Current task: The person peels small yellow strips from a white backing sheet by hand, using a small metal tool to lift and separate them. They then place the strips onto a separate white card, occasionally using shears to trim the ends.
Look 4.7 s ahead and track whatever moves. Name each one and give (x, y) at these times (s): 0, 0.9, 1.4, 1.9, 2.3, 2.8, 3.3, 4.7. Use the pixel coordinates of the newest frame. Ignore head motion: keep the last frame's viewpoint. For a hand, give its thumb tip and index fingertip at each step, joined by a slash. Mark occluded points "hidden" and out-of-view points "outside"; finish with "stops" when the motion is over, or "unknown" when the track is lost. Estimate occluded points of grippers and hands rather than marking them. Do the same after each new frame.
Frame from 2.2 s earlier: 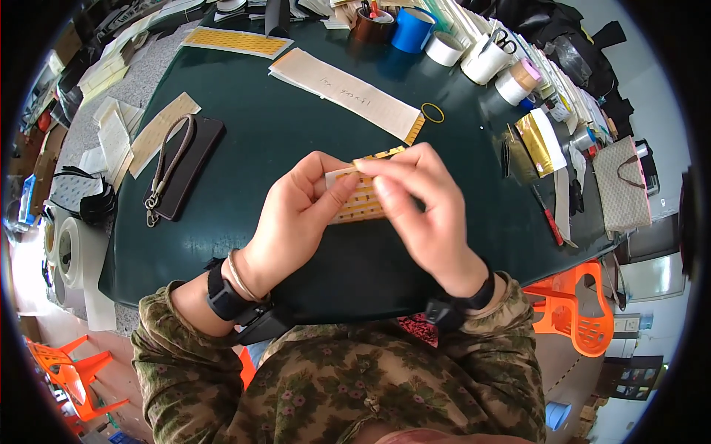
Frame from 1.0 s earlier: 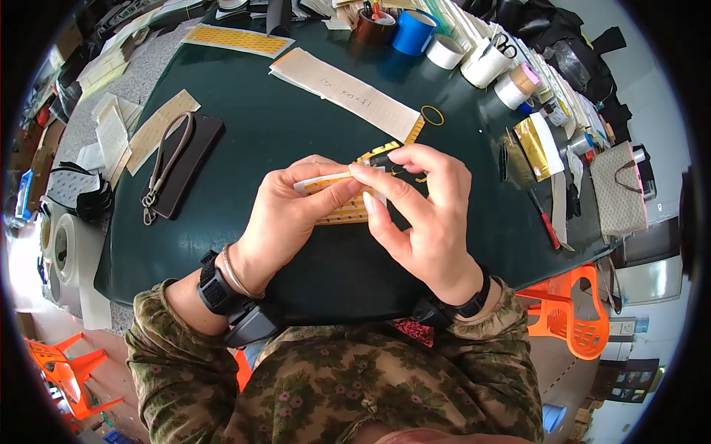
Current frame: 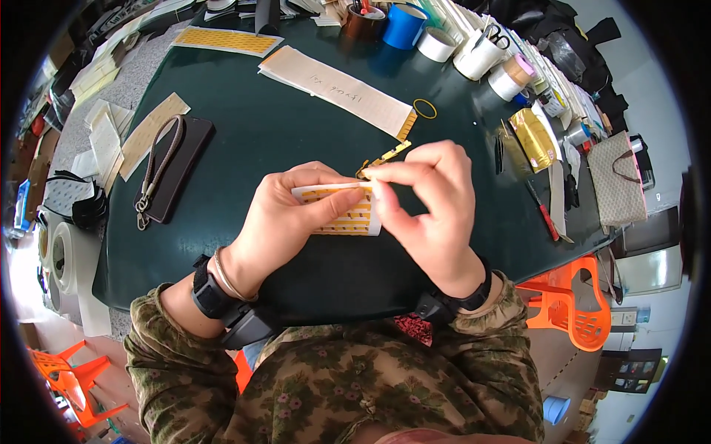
white backing sheet with yellow strips: (340, 210) (335, 207) (338, 203) (350, 193) (352, 195) (348, 195) (351, 207) (352, 206)
pink-handled thread snips: (380, 160) (380, 160) (380, 160) (409, 163) (424, 165) (437, 167) (394, 179) (384, 184)
yellow strip with dark marks: (391, 153) (386, 151) (398, 141) (408, 123) (429, 110) (410, 128) (390, 147) (384, 149)
left hand: (353, 199)/(357, 193) (345, 187)/(354, 182) (348, 181)/(357, 175) (339, 169)/(348, 164) (337, 167)/(349, 165) (338, 167)/(348, 168) (350, 189)/(355, 186) (350, 190)/(356, 184)
right hand: (381, 188)/(379, 169) (381, 187)/(370, 173) (406, 173)/(391, 155) (390, 175)/(397, 139) (409, 159)/(417, 119) (432, 167)/(435, 146) (381, 189)/(385, 166) (373, 198)/(386, 171)

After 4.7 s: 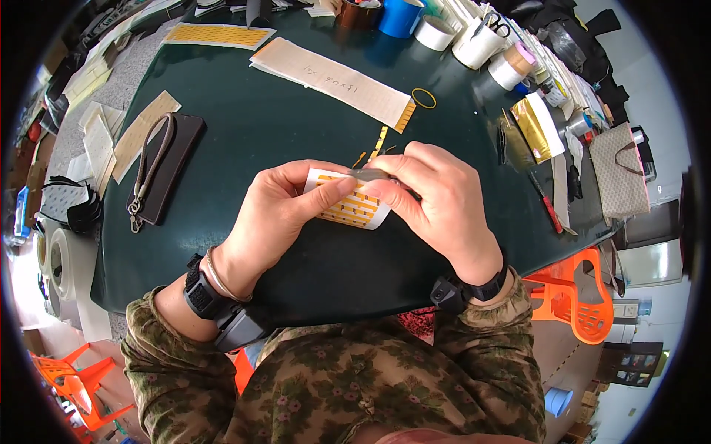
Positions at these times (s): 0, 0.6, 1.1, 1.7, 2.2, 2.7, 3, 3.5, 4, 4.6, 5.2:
white backing sheet with yellow strips: (348, 201) (355, 205) (360, 206) (361, 205) (365, 199) (354, 199) (352, 200) (352, 201) (353, 199) (352, 166) (347, 181)
pink-handled thread snips: (381, 178) (383, 175) (379, 177) (376, 176) (412, 139) (390, 175) (386, 181) (383, 181) (381, 177) (461, 173) (461, 173)
yellow strip with dark marks: (380, 140) (382, 138) (379, 139) (379, 140) (430, 124) (389, 139) (383, 139) (381, 138) (382, 137) (457, 86) (386, 119)
left hand: (345, 184)/(352, 178) (340, 181)/(353, 178) (344, 185)/(355, 182) (343, 186)/(357, 181) (343, 176)/(361, 176) (344, 181)/(352, 177) (345, 184)/(351, 178) (343, 187)/(351, 178) (343, 184)/(350, 177) (342, 183)/(346, 161) (332, 187)/(333, 171)
right hand: (370, 192)/(382, 163) (371, 192)/(383, 157) (369, 194)/(381, 164) (371, 191)/(383, 165) (412, 153)/(419, 143) (383, 183)/(392, 154) (371, 196)/(386, 166) (370, 197)/(382, 168) (373, 190)/(381, 163) (419, 142)/(430, 109) (369, 184)/(372, 140)

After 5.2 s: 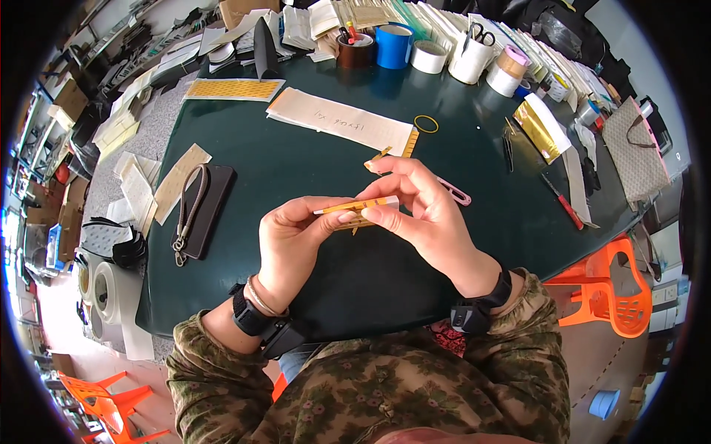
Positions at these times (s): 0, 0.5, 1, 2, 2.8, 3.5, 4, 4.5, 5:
white backing sheet with yellow strips: (357, 212) (358, 218) (354, 218) (372, 232) (357, 211) (366, 212) (353, 219) (350, 226) (373, 238)
yellow strip with dark marks: (381, 154) (381, 154) (386, 150) hidden (380, 167) (374, 170) (404, 168) (376, 168) (377, 154)
left hand: (345, 218)/(345, 204) (348, 215)/(346, 200) (342, 214)/(340, 203) (355, 216)/(361, 214) (337, 195)/(349, 195) (342, 202)/(342, 199) (354, 208)/(362, 201) (354, 211)/(365, 202) (362, 218)/(369, 217)
right hand: (374, 212)/(373, 174) (374, 204)/(376, 168) (377, 204)/(380, 169) (380, 198)/(383, 166) (385, 201)/(375, 172) (398, 188)/(379, 173) (437, 169)/(405, 167) (391, 212)/(374, 191) (379, 207)/(371, 178)

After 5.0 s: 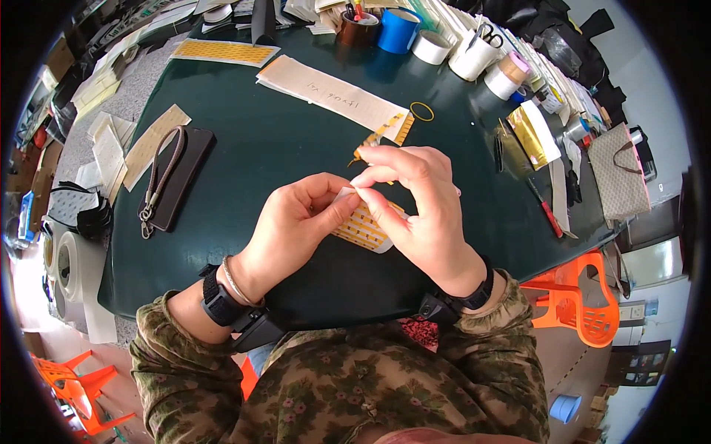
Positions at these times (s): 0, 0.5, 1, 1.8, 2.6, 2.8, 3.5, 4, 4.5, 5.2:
yellow strip with dark marks: (381, 131) (411, 122) (396, 139) (389, 139) (396, 137) (398, 136) (400, 136) (391, 138) (400, 132) (403, 135)
right hand: (374, 189)/(373, 155) (383, 187)/(405, 141) (374, 193)/(386, 171) (368, 192)/(381, 169) (376, 189)/(396, 153) (377, 189)/(399, 157) (379, 190)/(401, 158) (378, 192)/(385, 158) (375, 192)/(393, 152) (385, 185)/(401, 143)

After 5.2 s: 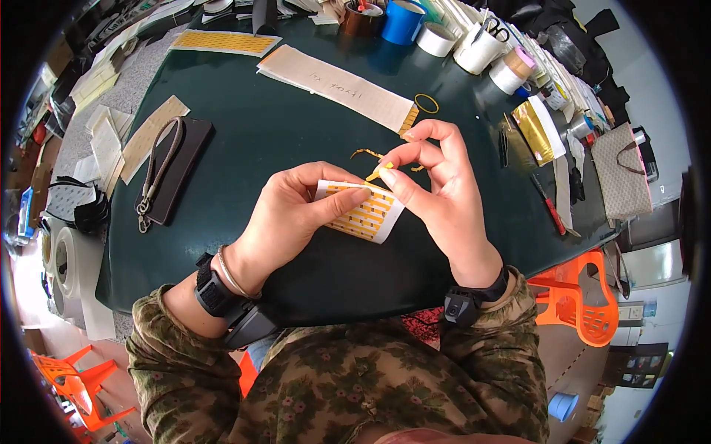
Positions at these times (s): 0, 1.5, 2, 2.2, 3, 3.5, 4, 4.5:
white backing sheet with yellow strips: (358, 211) (344, 207) (343, 206) (345, 208) (341, 203) (336, 194) (333, 200) (330, 202)
pink-handled thread snips: (437, 166) (437, 166) (437, 166) (437, 166) hidden hidden (444, 144) (393, 169)
yellow strip with dark marks: (409, 125) hidden hidden hidden hidden (449, 93) (422, 114) (389, 141)
thin yellow strip: (379, 172) (389, 162) (410, 175) stops
left hand: (359, 197)/(362, 188) (359, 196)/(362, 189) (359, 187)/(365, 185) (357, 191)/(361, 186) (353, 198)/(353, 190) (345, 175)/(356, 168) (349, 173)/(354, 173) (348, 181)/(352, 178)
right hand: (390, 177)/(407, 134) (395, 172)/(420, 128) (422, 156)/(425, 127) (406, 169)/(400, 149) (381, 187)/(379, 179) (422, 145)/(431, 102) (438, 142)/(436, 121) (381, 183)/(380, 159)

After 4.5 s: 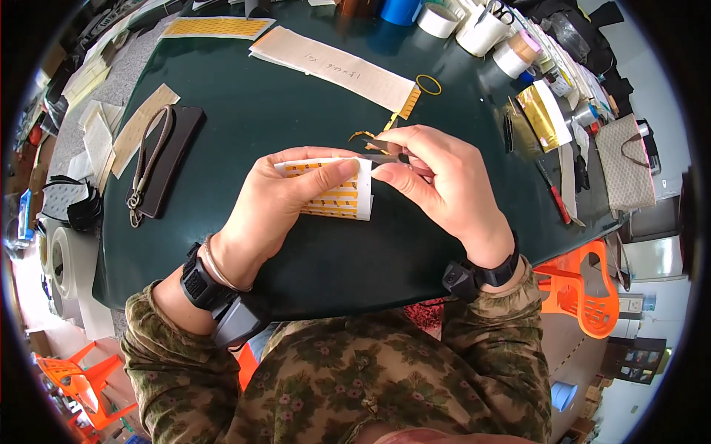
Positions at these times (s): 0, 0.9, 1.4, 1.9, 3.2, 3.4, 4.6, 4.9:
white backing sheet with yellow strips: (328, 189) (329, 191) (330, 190) (346, 181) (350, 152) (352, 162) (347, 179) (356, 174)
pink-handled thread snips: (394, 153) (387, 164) (378, 162) (451, 141) (483, 198) stops
yellow strip with dark marks: (390, 123) (384, 128) (382, 134) hidden (416, 80) (407, 82) (382, 103) (391, 102)
left hand: (346, 166)/(351, 162) (348, 170)/(350, 164) (351, 168)/(354, 163) (349, 157)/(356, 146) (341, 172)/(343, 141) (337, 169)/(338, 139) (337, 170)/(336, 156) (331, 151)/(338, 152)
right hand: (382, 168)/(381, 142) (377, 180)/(386, 154) (376, 178)/(384, 155) (442, 141)/(450, 128) (386, 159)/(407, 90) (378, 163)/(398, 92) (367, 166)/(378, 118) (376, 153)/(385, 111)

